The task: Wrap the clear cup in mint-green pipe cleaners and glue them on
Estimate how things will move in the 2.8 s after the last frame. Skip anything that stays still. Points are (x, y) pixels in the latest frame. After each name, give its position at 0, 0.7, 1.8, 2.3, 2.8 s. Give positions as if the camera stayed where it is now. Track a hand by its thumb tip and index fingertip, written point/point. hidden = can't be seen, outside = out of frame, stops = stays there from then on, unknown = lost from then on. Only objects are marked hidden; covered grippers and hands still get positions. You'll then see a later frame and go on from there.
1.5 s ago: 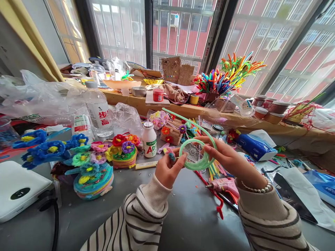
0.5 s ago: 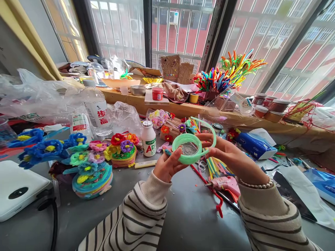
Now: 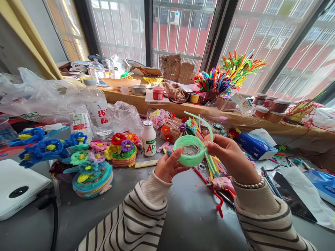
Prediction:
clear cup wrapped in mint-green pipe cleaners: (189, 151) (184, 148) (183, 143) (186, 148) (181, 147)
pink hot glue gun: (224, 184) (224, 184) (233, 175) (241, 137) (252, 141)
left hand: (181, 148)/(184, 148) (176, 144)/(180, 145) (185, 152)/(173, 135) (183, 152)/(176, 139) (171, 144)/(176, 143)
right hand: (205, 144)/(204, 146) (239, 145)/(236, 153) (235, 181)/(238, 179) (233, 146)/(251, 138) (235, 150)/(260, 141)

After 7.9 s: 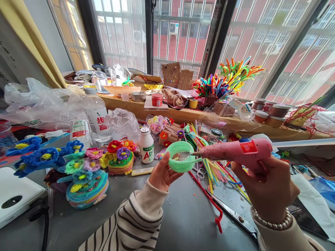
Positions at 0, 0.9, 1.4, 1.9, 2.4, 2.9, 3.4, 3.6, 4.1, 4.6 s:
clear cup wrapped in mint-green pipe cleaners: (181, 157) (180, 157) (180, 157) (180, 157) (181, 157) (182, 159) (173, 152) (159, 145) (158, 143) (182, 161)
pink hot glue gun: (242, 152) (243, 152) (243, 152) (243, 150) (242, 148) (243, 148) (244, 140) (232, 147) (204, 178) (224, 196)
left hand: (170, 153)/(176, 151) (169, 153)/(174, 150) (169, 152)/(176, 151) (169, 153)/(176, 150) (170, 153)/(176, 151) (171, 153)/(180, 154) (160, 150)/(172, 145) (144, 145)/(155, 137) (145, 145)/(151, 137) (173, 153)/(180, 153)

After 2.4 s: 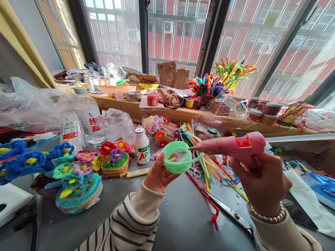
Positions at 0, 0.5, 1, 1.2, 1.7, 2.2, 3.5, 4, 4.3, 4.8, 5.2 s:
clear cup wrapped in mint-green pipe cleaners: (177, 158) (178, 159) (168, 153) (154, 145) (153, 144) (178, 161) (189, 182) (191, 188) (190, 189) (191, 194) (191, 196)
pink hot glue gun: (236, 147) (238, 146) (238, 139) (227, 146) (200, 178) (219, 195) stops
left hand: (165, 154)/(172, 151) (166, 154)/(175, 154) (155, 151)/(167, 145) (138, 147)/(150, 138) (140, 146)/(146, 138) (168, 154)/(176, 153) (177, 164)/(191, 172) (176, 168)/(193, 179) (174, 167)/(192, 178) (174, 169)/(192, 180) (175, 169)/(194, 187)
right hand: (232, 157)/(244, 155) (234, 158)/(247, 155) (228, 148)/(243, 145) (224, 152)/(233, 149) (203, 182)/(211, 179) (209, 179)/(205, 164) (211, 177)/(207, 172) (212, 184)/(206, 175) (210, 185)/(203, 177) (211, 189)/(203, 184) (211, 192)/(207, 191)

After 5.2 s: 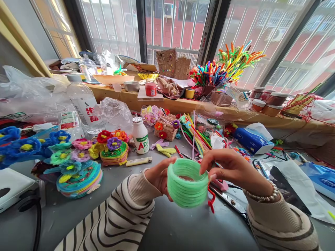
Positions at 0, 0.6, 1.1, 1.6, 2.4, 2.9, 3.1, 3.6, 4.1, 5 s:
clear cup wrapped in mint-green pipe cleaners: (187, 183) (189, 173) (182, 158) (181, 157) (182, 154) (181, 154) (181, 154) (180, 153) (181, 153) (177, 154)
left hand: (172, 158)/(191, 175) (171, 152)/(192, 165) (168, 151)/(188, 153) (168, 150)/(185, 152) (167, 154)/(184, 149) (168, 153)/(183, 149) (168, 152)/(182, 149) (169, 150)/(182, 149) (179, 159)/(177, 142) (186, 170)/(176, 148)
right hand: (206, 178)/(202, 177) (204, 169)/(206, 171) (194, 167)/(197, 168) (190, 171)/(193, 170) (189, 171)/(192, 172) (188, 171)/(192, 172) (188, 170)/(191, 169) (187, 168)/(190, 169) (190, 157)/(192, 160) (191, 159)/(190, 162)

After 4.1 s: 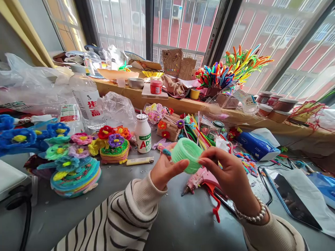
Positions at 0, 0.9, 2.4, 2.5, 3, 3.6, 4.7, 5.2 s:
clear cup wrapped in mint-green pipe cleaners: (187, 155) (184, 155) (180, 161) (180, 157) (179, 158) (181, 159) (186, 167) (190, 174)
left hand: (187, 161)/(183, 143) (192, 174)/(184, 149) (183, 154)/(183, 151) (183, 156)/(183, 150) (182, 153)/(182, 149) (184, 157)/(186, 152) (171, 156)/(194, 155) (175, 161)/(204, 168)
right hand: (198, 160)/(200, 164) (201, 162)/(199, 165) (190, 165)/(190, 167) (191, 165)/(190, 168) (193, 165)/(190, 167) (190, 169)/(191, 163) (205, 172)/(209, 175) (213, 171)/(213, 176)

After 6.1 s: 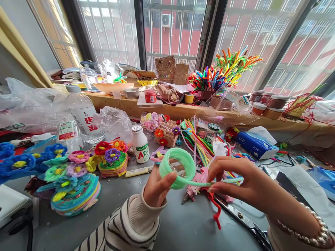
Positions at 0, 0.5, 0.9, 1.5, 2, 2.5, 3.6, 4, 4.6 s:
clear cup wrapped in mint-green pipe cleaners: (177, 168) (180, 170) (184, 175) (183, 177) (178, 169) (175, 166) (156, 153) (159, 156) (163, 159)
pink hot glue gun: (200, 182) (200, 182) (200, 182) (200, 182) (200, 182) (200, 182) (203, 183) (205, 180) (252, 146)
left hand: (176, 172)/(177, 155) (181, 184)/(177, 155) (178, 174)/(187, 163) (183, 185)/(188, 166) (179, 175)/(182, 161) (174, 171)/(177, 157) (148, 151)/(159, 141) (151, 153)/(163, 147) (165, 168)/(157, 150)
right hand: (209, 188)/(209, 188) (194, 185)/(193, 188) (200, 183)/(197, 189) (200, 182)/(197, 187) (200, 180)/(197, 162) (214, 193)/(214, 193) (206, 191)/(211, 180) (211, 184)/(212, 178) (236, 156)/(251, 153)

